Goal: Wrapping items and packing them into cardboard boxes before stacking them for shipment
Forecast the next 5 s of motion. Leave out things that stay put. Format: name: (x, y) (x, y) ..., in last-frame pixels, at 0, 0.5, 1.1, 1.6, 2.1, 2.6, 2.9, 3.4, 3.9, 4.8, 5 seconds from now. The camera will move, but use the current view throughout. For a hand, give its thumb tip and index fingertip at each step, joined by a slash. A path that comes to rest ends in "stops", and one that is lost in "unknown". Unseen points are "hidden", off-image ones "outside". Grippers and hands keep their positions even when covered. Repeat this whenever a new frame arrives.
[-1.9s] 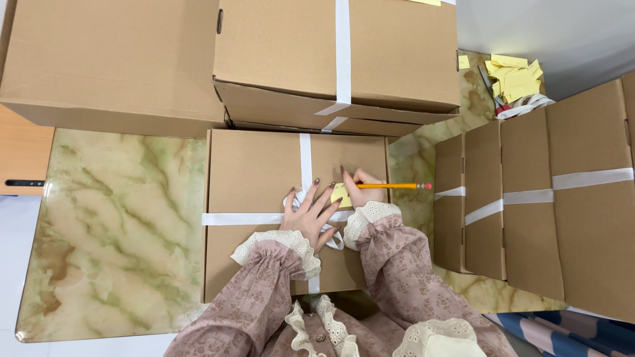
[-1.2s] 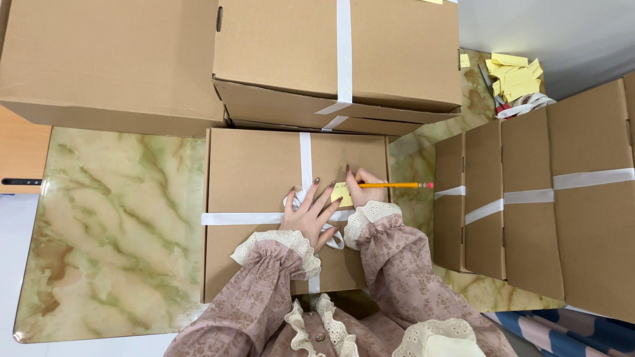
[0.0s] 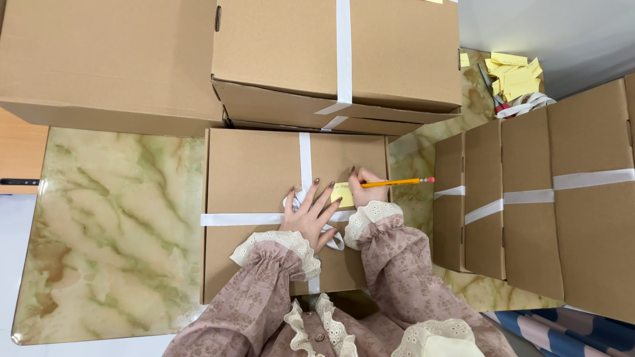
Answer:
orange pencil: (392, 182) (409, 177) (397, 183) (399, 182) (400, 181) (399, 181) (404, 179) stops

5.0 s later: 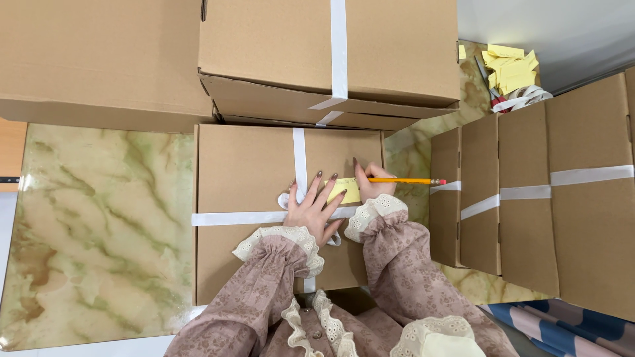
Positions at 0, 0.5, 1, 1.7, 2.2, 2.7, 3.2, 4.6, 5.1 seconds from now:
orange pencil: (402, 180) (402, 179) (404, 180) (426, 173) (386, 199) (381, 194) (379, 192) (384, 190) (394, 180)
yellow sticky note: (348, 190) (349, 191) (349, 191) (350, 190) (336, 194) (336, 194) (335, 193) (336, 193) (341, 192)
left hand: (342, 220)/(344, 194) (343, 220)/(345, 195) (342, 220)/(345, 194) (341, 222)/(341, 196) (329, 229)/(332, 203) stops
right hand: (357, 166)/(362, 182) (359, 165)/(363, 182) (362, 166)/(365, 183) (378, 151)/(378, 171) (334, 174)/(335, 182) (334, 177)/(338, 193) (334, 177)/(338, 194) (337, 174)/(344, 193) (347, 165)/(349, 184)

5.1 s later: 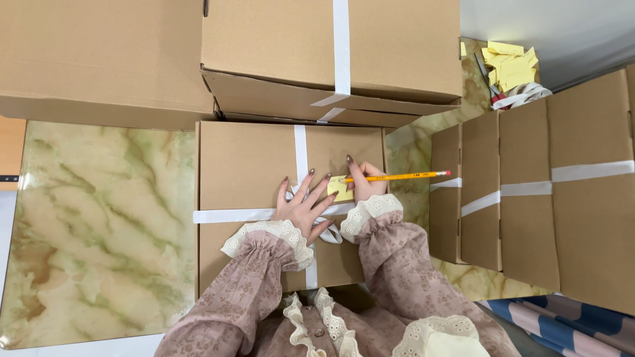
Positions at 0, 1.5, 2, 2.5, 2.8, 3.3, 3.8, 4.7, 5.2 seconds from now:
orange pencil: (396, 177) (380, 188) (381, 187) (382, 187) (383, 186) (386, 188) (386, 187) (418, 156) (388, 151)
right hand: (349, 161)/(351, 181) (339, 176)/(346, 190) (341, 174)/(348, 189) (341, 173)/(348, 188) (342, 173)/(348, 188) (345, 174)/(351, 191) (346, 173)/(352, 190) (397, 177)/(399, 185) (395, 170)/(403, 173)

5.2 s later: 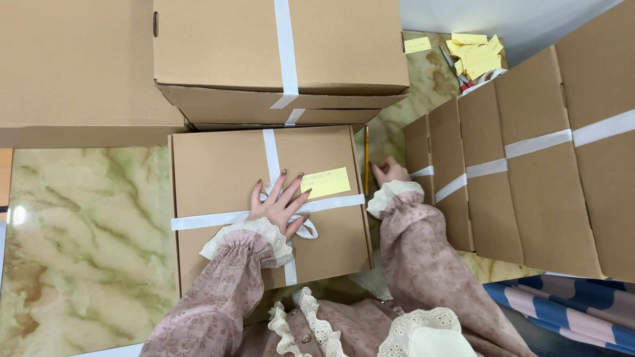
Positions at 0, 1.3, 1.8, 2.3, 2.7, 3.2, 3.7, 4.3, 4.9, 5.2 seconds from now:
yellow sticky note: (325, 183) (327, 186) (325, 185) (326, 194) (325, 196) (329, 196) (329, 196) (307, 284) (374, 301) (432, 187)
cardboard box with white ribbon: (271, 208) (271, 208) (271, 208) (271, 208) (271, 208) (276, 211) (280, 218) (243, 322) outside (313, 266)
left hand: (305, 218)/(308, 195) (307, 219)/(310, 196) (306, 219)/(309, 192) (305, 219)/(304, 187) (288, 211)/(271, 176) (205, 255)/(173, 240) (197, 283)/(192, 258) outside/(147, 327) outside (112, 344)/(70, 270)
right hand: (371, 166)/(380, 169) (338, 182)/(337, 168) (338, 178)/(337, 173) (338, 188)/(336, 183) (344, 190)/(345, 167) (352, 231)/(369, 208) (340, 243)/(361, 221) outside/(338, 312) outside (504, 342)/(530, 258)

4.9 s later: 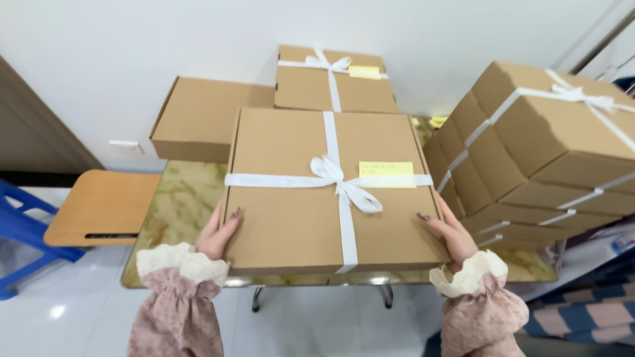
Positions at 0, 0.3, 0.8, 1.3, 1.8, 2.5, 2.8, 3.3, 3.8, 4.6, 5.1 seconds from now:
yellow sticky note: (386, 174) (405, 110) (387, 55) (376, 50) stops
cardboard box with white ribbon: (332, 184) (355, 119) (348, 57) (342, 50) (340, 50) (343, 54) stops
left hand: (253, 210)/(232, 192) (274, 144)/(253, 130) (276, 51)/(260, 58) (296, 48)/(275, 50) (297, 54)/(276, 43) (360, 94)/(341, 68) (410, 140)/(390, 110) (509, 163)/(485, 133) (566, 147)/(529, 121) (591, 105)/(522, 100) (595, 108)/(530, 100)
right hand: (418, 212)/(433, 188) (440, 142)/(449, 122) (411, 69)/(412, 62) (388, 60)/(397, 54) (397, 64)/(408, 53) (406, 107)/(413, 90) (459, 158)/(466, 134) (591, 187)/(615, 161) outside outside outside

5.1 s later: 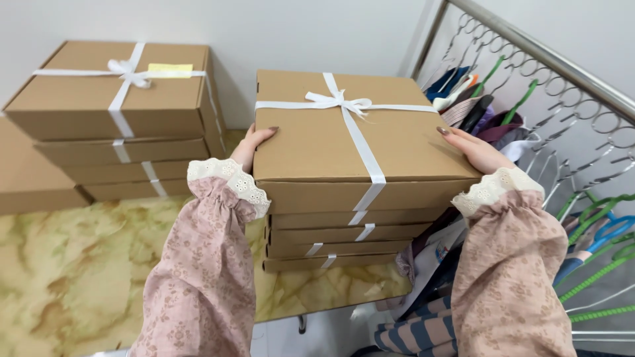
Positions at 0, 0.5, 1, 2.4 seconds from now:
cardboard box with white ribbon: (352, 124) (230, 154) (72, 243) (135, 258)
left hand: (292, 126)/(268, 118) (111, 216)/(126, 198) outside (90, 247)/(60, 230)
right hand: (436, 129)/(442, 128) (341, 151)/(340, 131) (136, 249)/(172, 197) (175, 237)/(200, 221)

